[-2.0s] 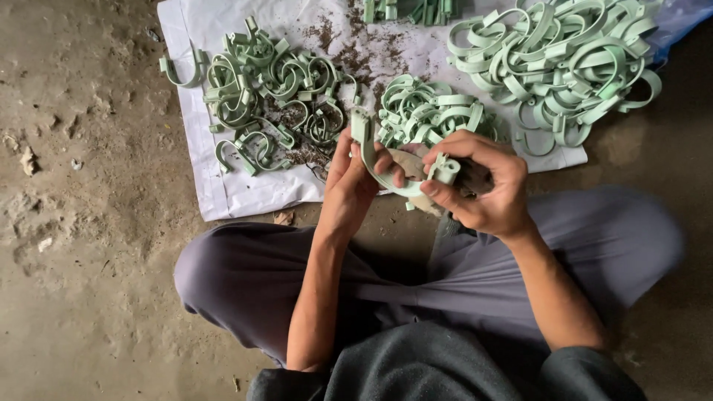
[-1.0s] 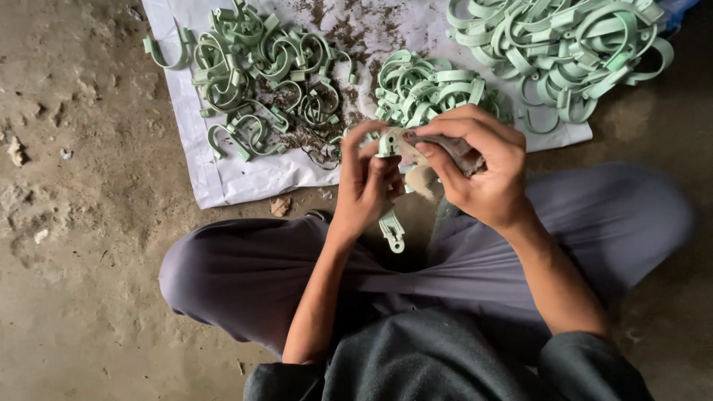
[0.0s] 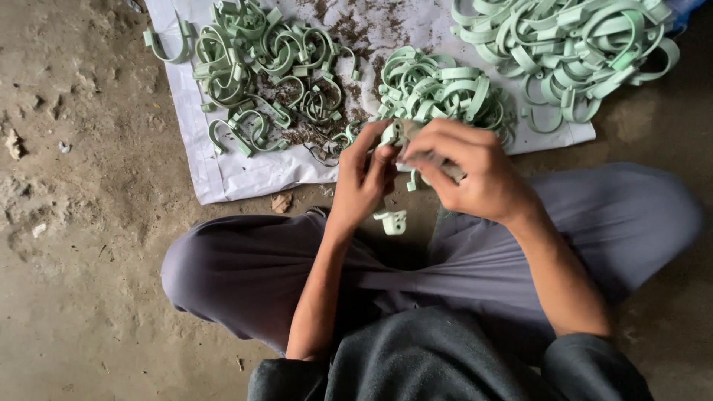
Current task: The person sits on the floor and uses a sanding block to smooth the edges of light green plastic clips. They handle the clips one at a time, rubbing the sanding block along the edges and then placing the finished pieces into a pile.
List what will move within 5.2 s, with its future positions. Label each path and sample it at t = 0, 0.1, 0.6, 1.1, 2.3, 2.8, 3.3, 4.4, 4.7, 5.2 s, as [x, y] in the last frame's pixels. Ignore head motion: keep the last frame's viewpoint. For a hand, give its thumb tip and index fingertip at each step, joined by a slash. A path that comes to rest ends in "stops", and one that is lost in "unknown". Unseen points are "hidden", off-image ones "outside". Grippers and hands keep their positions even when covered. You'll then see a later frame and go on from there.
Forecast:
light green U-shaped plastic clip: [382, 189] [384, 190] [387, 184] [367, 155] [413, 60] [477, 182] [540, 45] [632, 20] hidden hidden
brown-grey rag: [429, 156] [441, 156] [439, 154] [422, 172] [456, 158] [477, 204] [482, 172] [399, 147] [403, 146] [413, 152]
left hand: [385, 146]/[397, 126] [391, 148]/[401, 128] [398, 144]/[407, 123] [363, 119]/[368, 93] [422, 160]/[410, 148] [456, 178]/[461, 146] [443, 177]/[459, 168] [381, 146]/[386, 147] [386, 152]/[387, 161] [405, 185]/[399, 162]
right hand: [405, 155]/[400, 154] [428, 135]/[425, 131] [419, 132]/[414, 125] [401, 194]/[397, 194] [482, 120]/[478, 110] [430, 172]/[444, 170] [595, 143]/[538, 129] [635, 21]/[625, 15] [540, 42]/[540, 43] [527, 57]/[496, 88]

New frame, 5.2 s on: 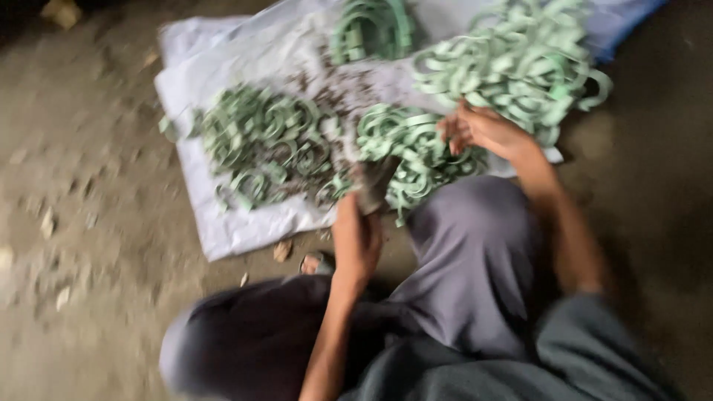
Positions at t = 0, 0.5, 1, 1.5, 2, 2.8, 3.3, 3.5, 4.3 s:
brown-grey rag: [373, 187] [355, 192] [276, 310] [256, 267] [292, 242] [286, 224] [312, 242] [294, 205] [337, 237]
left hand: [372, 216]/[363, 197] [388, 269]/[359, 228] [219, 303]/[210, 302] [195, 267]/[191, 267] [198, 227]/[191, 209] [247, 213]/[255, 211] [310, 230]/[291, 204] [304, 209]/[294, 206] [204, 185]/[183, 190]
right hand: [458, 101]/[442, 128] [359, 185]/[349, 180] [322, 290]/[321, 262] [301, 271]/[311, 251] [337, 216]/[335, 171] [334, 219]/[333, 222] [333, 194]/[337, 189] [297, 212]/[298, 156] [362, 155]/[367, 171]

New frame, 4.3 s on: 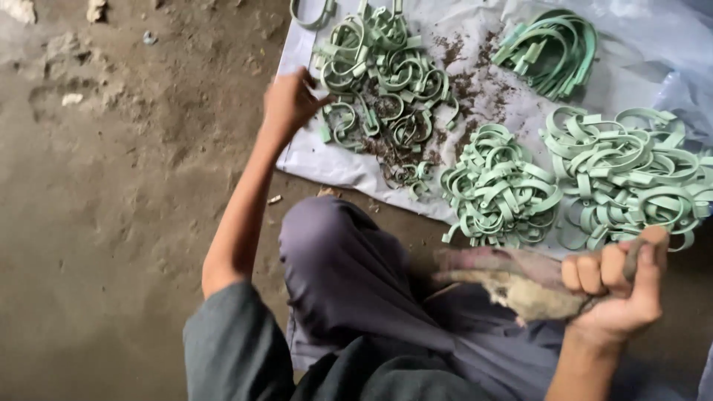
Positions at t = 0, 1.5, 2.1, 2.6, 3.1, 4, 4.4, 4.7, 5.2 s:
light green U-shaped plastic clip: hidden [549, 166] [560, 223] [544, 203] [540, 204] [540, 224] [538, 208] [539, 226] [531, 223]
brown-grey rag: [529, 284] [569, 281] [550, 274] [543, 263] [530, 261] [548, 267] [530, 270] [573, 270] [546, 275]
left hand: [337, 100]/[313, 89] [492, 200]/[500, 203] [522, 254]/[534, 251] [504, 243]/[515, 236] [512, 243]/[526, 230] [514, 263]/[522, 248] [508, 263]/[516, 248] [517, 266]/[532, 255] [510, 256]/[501, 263]
right hand: [643, 249]/[631, 263] [595, 256]/[599, 237] [551, 249]/[553, 244] [533, 247]/[530, 236] [519, 253]/[513, 242] [568, 238]/[566, 230] [544, 243]/[541, 237] [576, 240]/[575, 228] [545, 248]/[550, 244]

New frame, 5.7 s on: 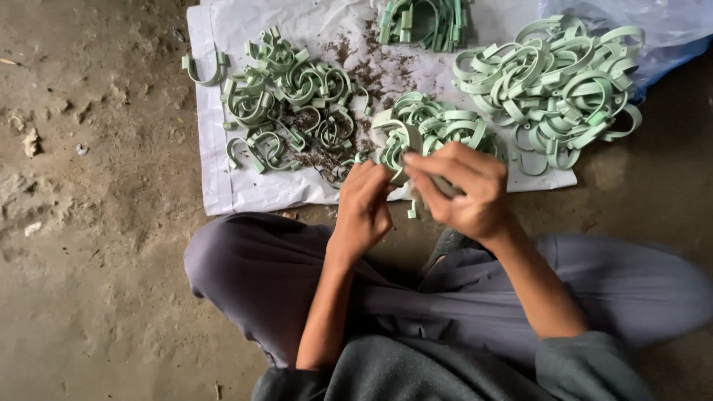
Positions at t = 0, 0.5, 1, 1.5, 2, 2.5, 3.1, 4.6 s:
light green U-shaped plastic clip: [405, 143] [423, 182] [412, 179] [379, 162] [450, 121] [434, 114] [415, 101] [415, 138]
brown-grey rag: [440, 184] [466, 186] [462, 158] [458, 172] [418, 184] [430, 200] [426, 190] [409, 186]
left hand: [387, 179]/[394, 193] [395, 192]/[399, 212] [388, 206]/[393, 221] [358, 194]/[379, 213] [391, 176]/[388, 146] [422, 197]/[399, 146] [394, 182]/[381, 152] [379, 176]/[400, 162]
right hand: [412, 166]/[402, 160] [435, 166]/[434, 160] [443, 124]/[429, 121] [433, 163]/[449, 143] [419, 138]/[431, 141] [410, 147]/[415, 156] [426, 140]/[432, 134] [390, 168]/[382, 163]

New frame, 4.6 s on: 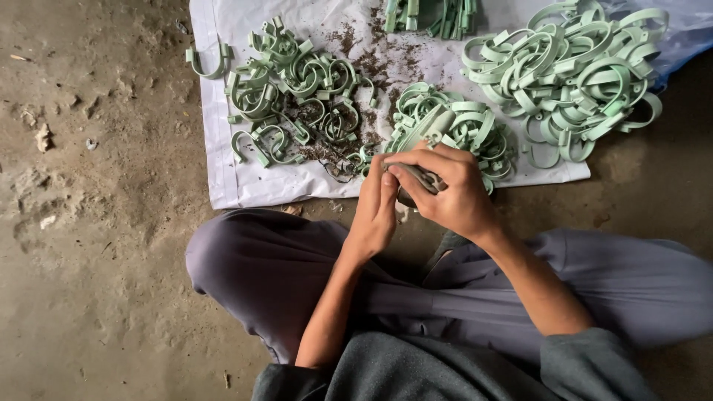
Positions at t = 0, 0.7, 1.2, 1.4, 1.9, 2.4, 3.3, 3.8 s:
light green U-shaped plastic clip: [419, 134] [402, 134] [393, 124] [398, 125] [410, 120] [400, 140] [427, 164] [422, 175]
brown-grey rag: [412, 184] [403, 186] [410, 174] [409, 181] [426, 152] [415, 188] [446, 185] [489, 165]
left hand: [382, 173]/[404, 159] [364, 173]/[383, 161] [376, 166]/[384, 159] [386, 169]/[388, 164] [422, 189]/[384, 157] [391, 173]/[401, 187] [415, 199]/[421, 204] [407, 206]/[408, 206]
right hand: [393, 165]/[384, 160] [393, 159]/[384, 147] [399, 163]/[383, 142] [409, 145]/[395, 131] [417, 158]/[400, 127] [409, 162]/[385, 154] [439, 180]/[424, 171] [530, 118]/[516, 99]

